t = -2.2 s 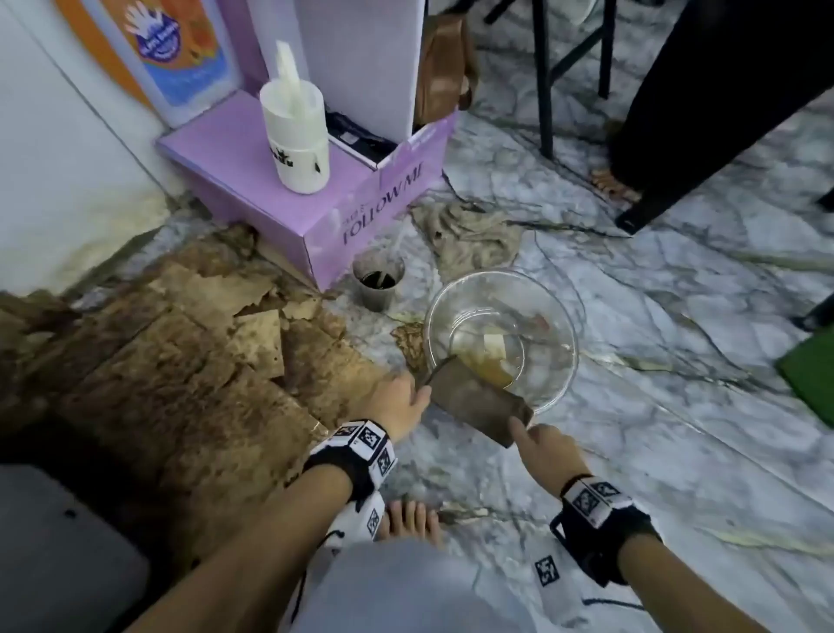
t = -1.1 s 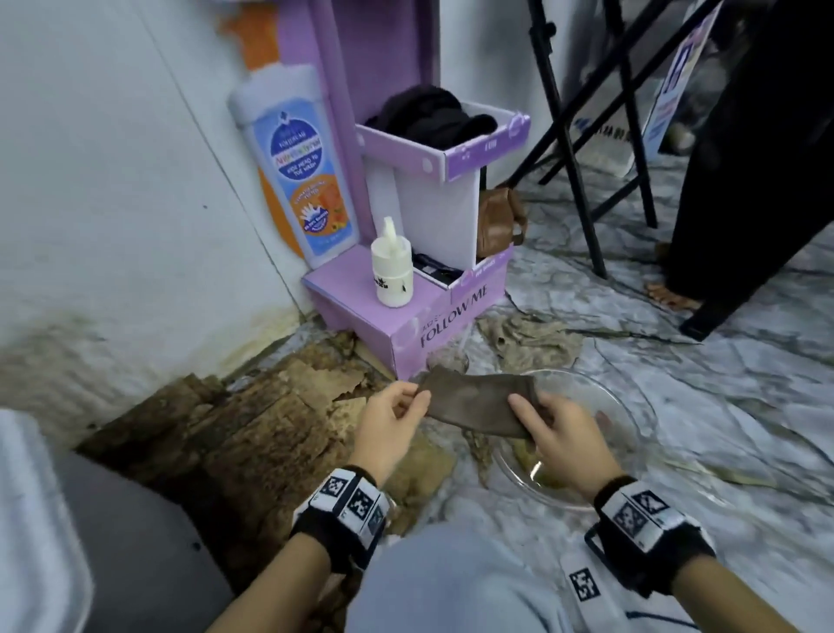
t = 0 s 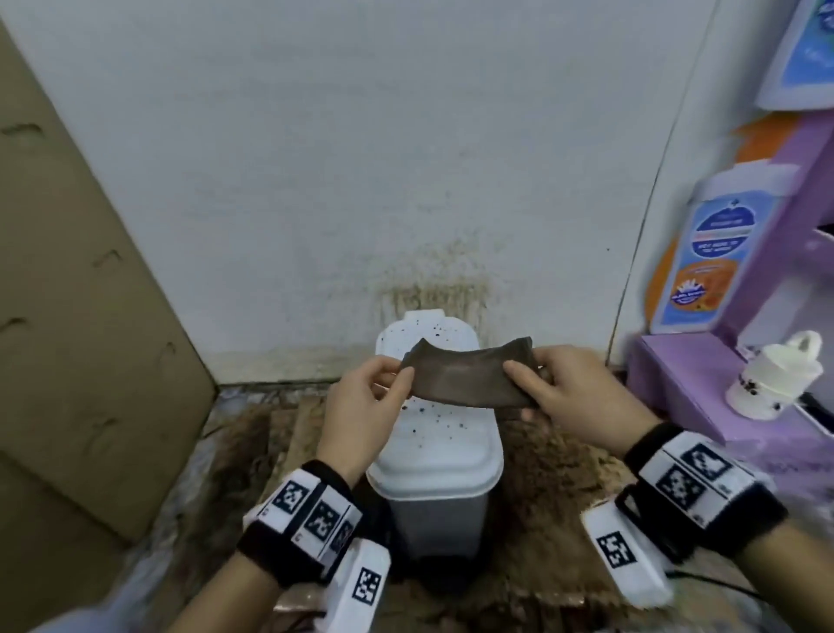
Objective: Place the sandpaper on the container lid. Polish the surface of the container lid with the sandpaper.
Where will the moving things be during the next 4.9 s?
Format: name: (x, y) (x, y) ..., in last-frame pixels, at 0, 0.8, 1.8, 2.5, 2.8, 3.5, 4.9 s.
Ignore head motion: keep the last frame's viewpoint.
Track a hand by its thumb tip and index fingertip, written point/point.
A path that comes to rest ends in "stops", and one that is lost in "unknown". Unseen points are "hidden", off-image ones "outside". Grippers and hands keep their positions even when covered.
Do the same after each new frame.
dark brown sandpaper sheet: (468, 376) (447, 418) (458, 392) (455, 388) (460, 403) (456, 381) (452, 345)
left hand: (409, 367)/(411, 373) (417, 373)/(421, 365) (425, 458)/(368, 389) (427, 470)/(367, 385) (430, 474)/(371, 382) (429, 467)/(370, 381) (427, 463)/(366, 379)
right hand: (509, 362)/(518, 388) (450, 444)/(449, 397) (443, 398)/(449, 358) (440, 389)/(444, 350) (441, 408)/(448, 364) (440, 381)/(443, 346) (434, 345)/(436, 316)

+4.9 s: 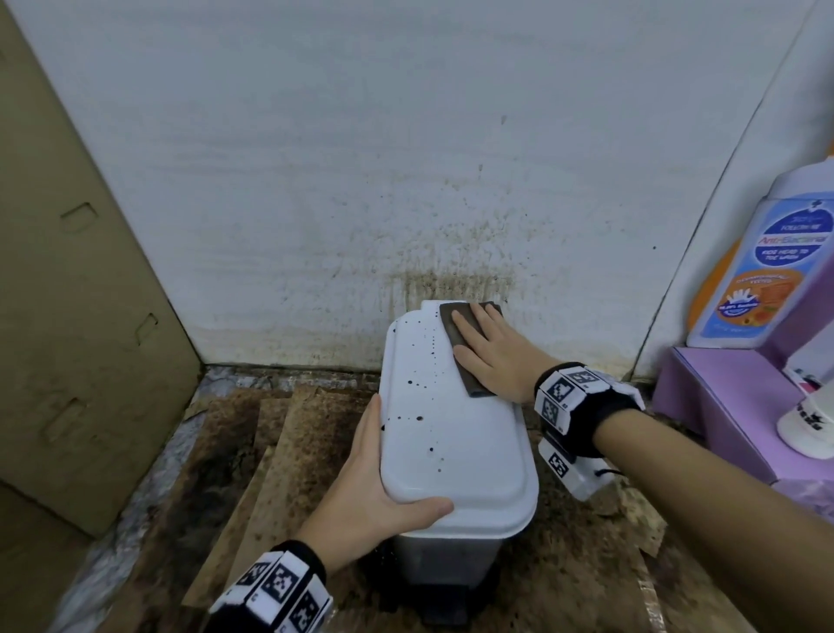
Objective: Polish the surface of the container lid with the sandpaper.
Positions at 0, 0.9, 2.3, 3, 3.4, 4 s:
dark brown sandpaper sheet: (477, 347) (489, 406) (492, 405) (476, 340) (489, 362) (498, 456)
right hand: (457, 346)/(460, 312) (468, 417)/(467, 362) (470, 412)/(468, 362) (450, 338)/(454, 304) (465, 366)/(470, 327) (469, 471)/(476, 403)

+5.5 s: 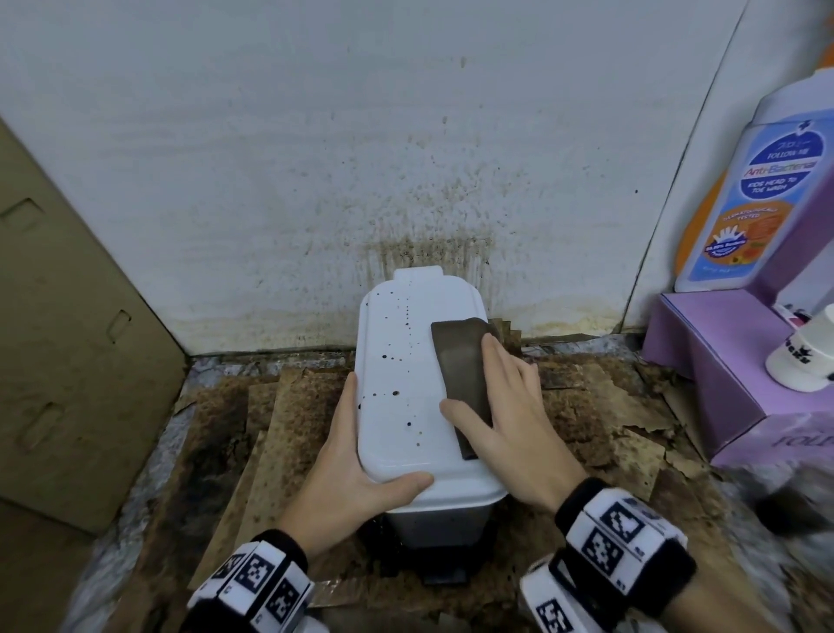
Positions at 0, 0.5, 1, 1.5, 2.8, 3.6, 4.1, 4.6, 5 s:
dark brown sandpaper sheet: (467, 382) (464, 419) (466, 359) (460, 324) (457, 318) (467, 421) (450, 408) (419, 403) (399, 408)
left hand: (429, 480)/(353, 368) (429, 477)/(354, 365) (427, 475)/(351, 366) (429, 476)/(355, 365) (429, 476)/(353, 361) (422, 493)/(351, 366) (409, 508)/(355, 367) (395, 521)/(362, 369) (403, 519)/(335, 365)
right hand: (444, 396)/(487, 330) (425, 453)/(487, 369) (435, 363)/(457, 312) (444, 329)/(453, 304) (444, 317)/(458, 282) (449, 426)/(458, 361) (411, 410)/(432, 356) (364, 410)/(392, 362) (336, 403)/(370, 348)

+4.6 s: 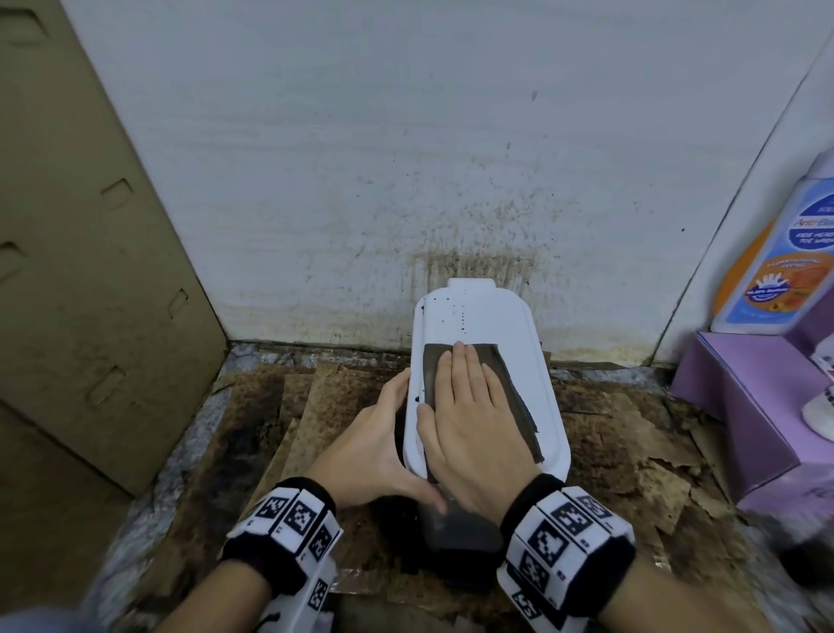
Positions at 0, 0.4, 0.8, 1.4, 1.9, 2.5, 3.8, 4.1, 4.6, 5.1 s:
dark brown sandpaper sheet: (474, 402) (457, 404) (455, 409) (462, 400) (461, 404) (455, 347) (453, 336) (456, 308) (453, 348) (456, 402)
left hand: (450, 506)/(424, 364) (457, 506)/(398, 359) (383, 382)/(385, 345) (495, 393)/(434, 338) (488, 401)/(434, 341) (475, 346)/(443, 305) (473, 340)/(444, 297) (476, 309)/(463, 273) (480, 355)/(457, 308) (492, 412)/(462, 345)
right hand: (429, 401)/(451, 362) (405, 391)/(434, 346) (521, 394)/(523, 355) (530, 403)/(522, 357) (529, 408)/(525, 358) stops

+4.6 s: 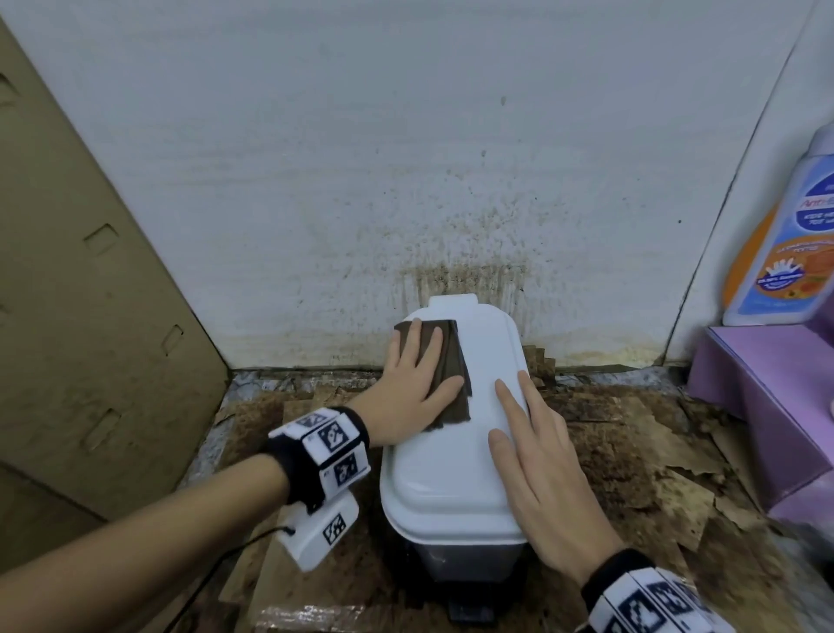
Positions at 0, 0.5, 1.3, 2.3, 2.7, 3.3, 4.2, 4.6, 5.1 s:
dark brown sandpaper sheet: (433, 372) (435, 432) (434, 355) (433, 434) (428, 363) (438, 413) (491, 420) (478, 414) (502, 441)
left hand: (459, 380)/(435, 330) (470, 443)/(438, 371) (460, 365)/(432, 316) (468, 451)/(438, 373) (455, 375)/(433, 321) (465, 422)/(444, 361) (467, 392)/(458, 341) (417, 428)/(424, 393) (429, 429)/(425, 380)
right hand: (494, 433)/(496, 378) (497, 437)/(497, 378) (492, 435)/(496, 378) (493, 437)/(494, 383) (494, 433)/(498, 377) (504, 432)/(519, 374) (534, 387)/(524, 356) (449, 422)/(455, 375) (486, 454)/(497, 393)

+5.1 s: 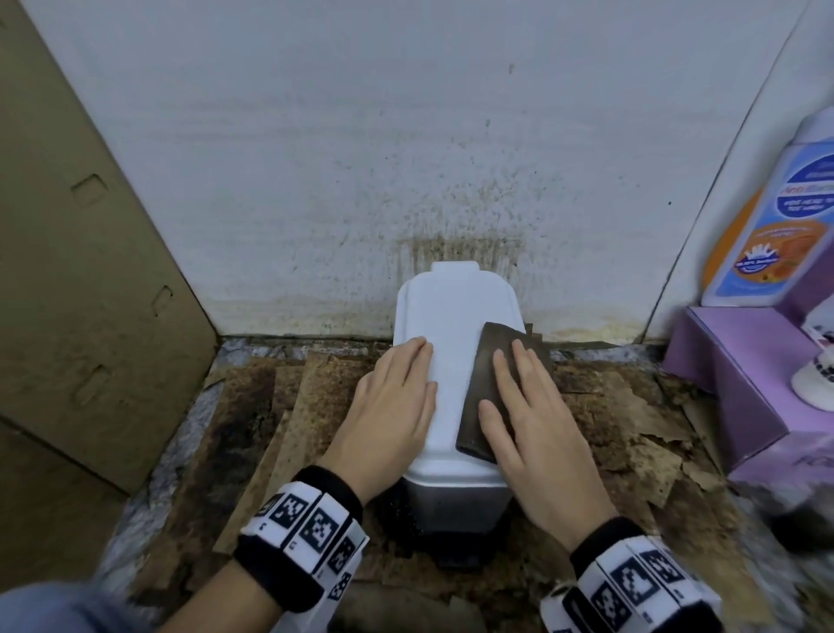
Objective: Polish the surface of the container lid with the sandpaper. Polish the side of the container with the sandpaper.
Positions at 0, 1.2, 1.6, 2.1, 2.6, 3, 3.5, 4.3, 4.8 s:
dark brown sandpaper sheet: (502, 392) (500, 389) (421, 385) (411, 406) (419, 410) (410, 397) (447, 433) (429, 425) (462, 453)
small gray pedal bin with white lid: (459, 395) (432, 392) (405, 392) (389, 395) (386, 393) (388, 391) (390, 395) (387, 397) (380, 397)
left hand: (433, 380)/(429, 336) (455, 377)/(435, 338) (403, 362)/(378, 318) (381, 373)/(354, 325) (375, 375)/(350, 324) (385, 374)/(357, 325) (384, 374)/(360, 325) (378, 375)/(353, 327) (369, 375)/(347, 325)
right hand: (488, 401)/(498, 348) (499, 386)/(499, 349) (415, 391)/(423, 351) (415, 412)/(414, 376) (414, 413)/(418, 379) (408, 408)/(408, 368) (445, 439)/(449, 407) (430, 438)/(430, 400) (459, 460)/(473, 438)

